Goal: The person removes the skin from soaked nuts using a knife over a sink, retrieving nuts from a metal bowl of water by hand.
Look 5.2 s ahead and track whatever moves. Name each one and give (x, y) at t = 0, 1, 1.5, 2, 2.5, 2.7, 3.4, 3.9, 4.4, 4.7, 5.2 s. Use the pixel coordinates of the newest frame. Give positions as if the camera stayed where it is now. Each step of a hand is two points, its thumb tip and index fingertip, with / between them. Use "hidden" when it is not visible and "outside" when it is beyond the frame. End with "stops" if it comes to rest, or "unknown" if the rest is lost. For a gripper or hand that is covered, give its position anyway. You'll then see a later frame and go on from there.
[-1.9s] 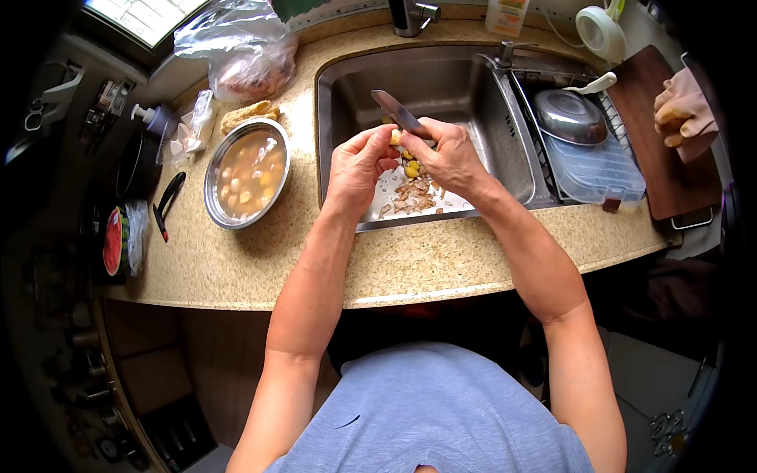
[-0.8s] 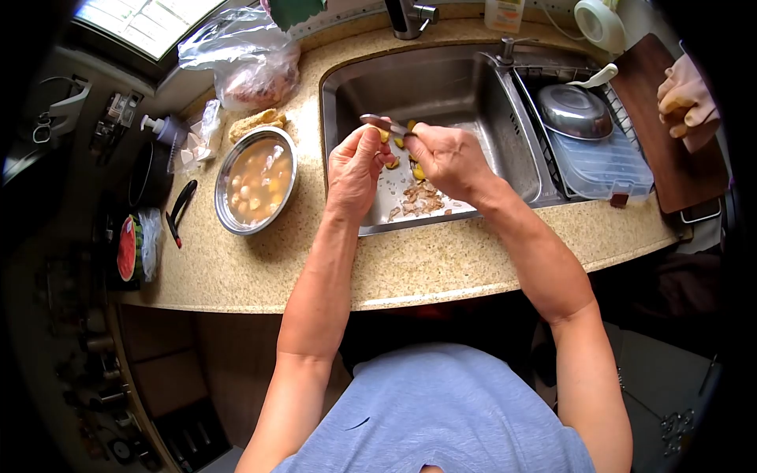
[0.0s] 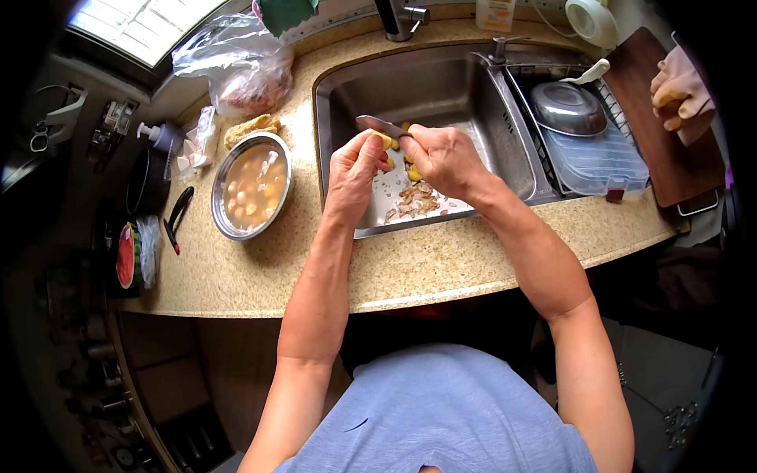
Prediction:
small steel kitchen knife: (389, 129) (405, 117) (419, 108) (412, 110) (420, 107) (391, 126) (390, 132) stops
yellow chestnut: (383, 140) (382, 137) (391, 140) (395, 143) (386, 136) (376, 134) (377, 137) stops
left hand: (378, 139)/(390, 134) (369, 136)/(384, 128) (383, 141)/(384, 132) (388, 144)/(389, 131) (383, 142)/(382, 126) (370, 140)/(370, 122) (369, 141)/(372, 123) (371, 140)/(371, 123) (362, 136)/(364, 124) (363, 137)/(369, 128) (365, 138)/(373, 125)
right hand: (405, 140)/(416, 150) (400, 137)/(406, 142) (410, 131)/(414, 138) (405, 134)/(409, 140) (409, 126)/(416, 129) (400, 140)/(407, 147) (397, 141)/(406, 156) stops

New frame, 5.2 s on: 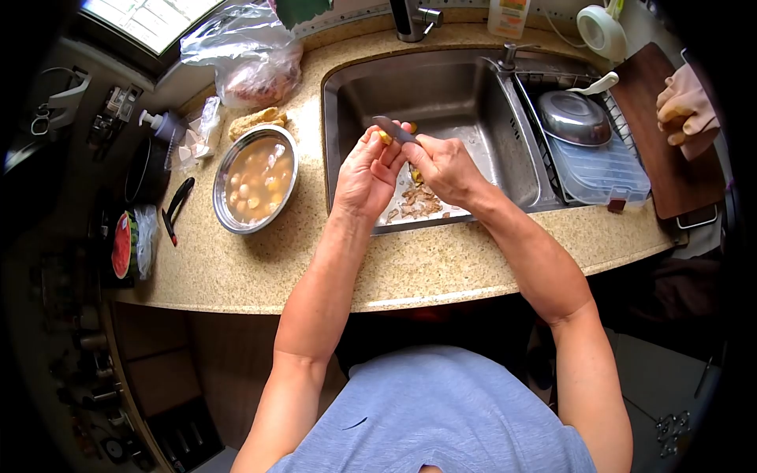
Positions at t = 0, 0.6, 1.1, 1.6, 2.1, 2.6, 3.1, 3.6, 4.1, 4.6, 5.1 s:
small steel kitchen knife: (400, 132) (418, 117) (418, 119) (400, 133) (399, 133) (407, 131) (402, 130) stops
yellow chestnut: (383, 137) (403, 141) (408, 145) (379, 131) (383, 132) stops
left hand: (376, 136)/(384, 124) (402, 143)/(403, 131) (410, 153)/(411, 139) (377, 134)/(376, 122) (384, 135)/(384, 121) (390, 138)/(384, 118) (390, 137)/(384, 115) (385, 135)/(386, 118) (377, 136)/(383, 123) (385, 137)/(387, 121) (388, 137)/(386, 114)
right hand: (408, 148)/(416, 160) (413, 139)/(419, 140) (415, 142)/(424, 148) (407, 148)/(419, 152) (409, 145)/(417, 153) (416, 143)/(425, 154) (410, 144)/(416, 157) (412, 143)/(420, 153) stops

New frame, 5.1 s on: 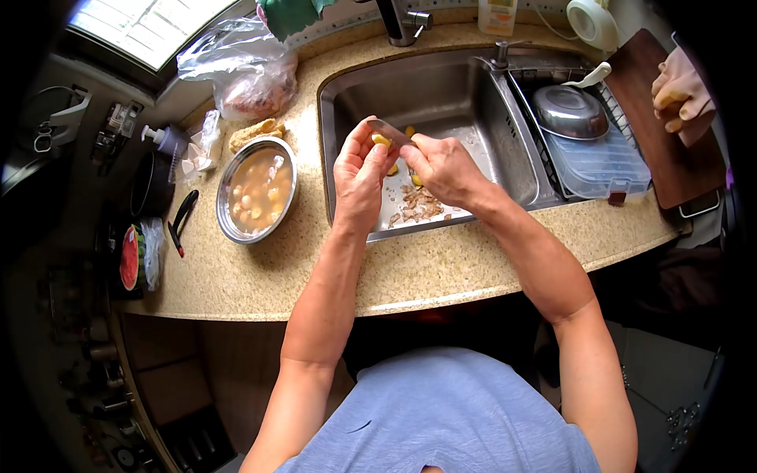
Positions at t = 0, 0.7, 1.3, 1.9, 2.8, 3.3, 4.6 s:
small steel kitchen knife: (394, 135) (400, 131) (393, 135) (389, 139) (392, 141) (391, 139) (408, 124)
yellow chestnut: (381, 141) (383, 142) (377, 140) (377, 142) (379, 146) (376, 145) (395, 150)
left hand: (381, 143)/(378, 121) (376, 144)/(379, 128) (362, 140)/(378, 132) (364, 140)/(383, 133) (369, 141)/(387, 135) (368, 141)/(382, 131) (384, 142)/(390, 140)

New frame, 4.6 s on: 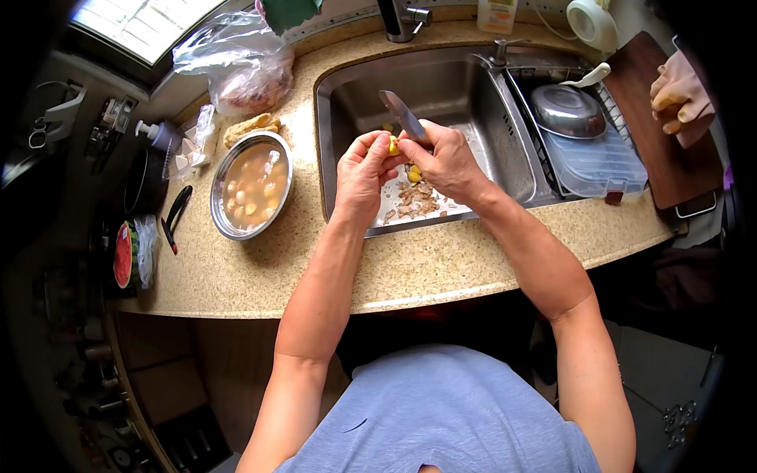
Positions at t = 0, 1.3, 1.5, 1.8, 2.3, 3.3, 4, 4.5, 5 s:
small steel kitchen knife: (407, 119) (396, 132) (391, 135) (392, 135) (391, 133) (389, 136) (392, 134) stops
yellow chestnut: (393, 145) (377, 138) stops
left hand: (382, 138)/(388, 136) (371, 140)/(376, 126) (368, 137)/(375, 125) (367, 136)/(377, 124) (364, 137)/(377, 130) (361, 135)/(374, 126) (362, 136)/(371, 125) (369, 136)/(381, 126) (359, 133)/(377, 128)
right hand: (403, 142)/(406, 144) (404, 146)/(416, 154) stops

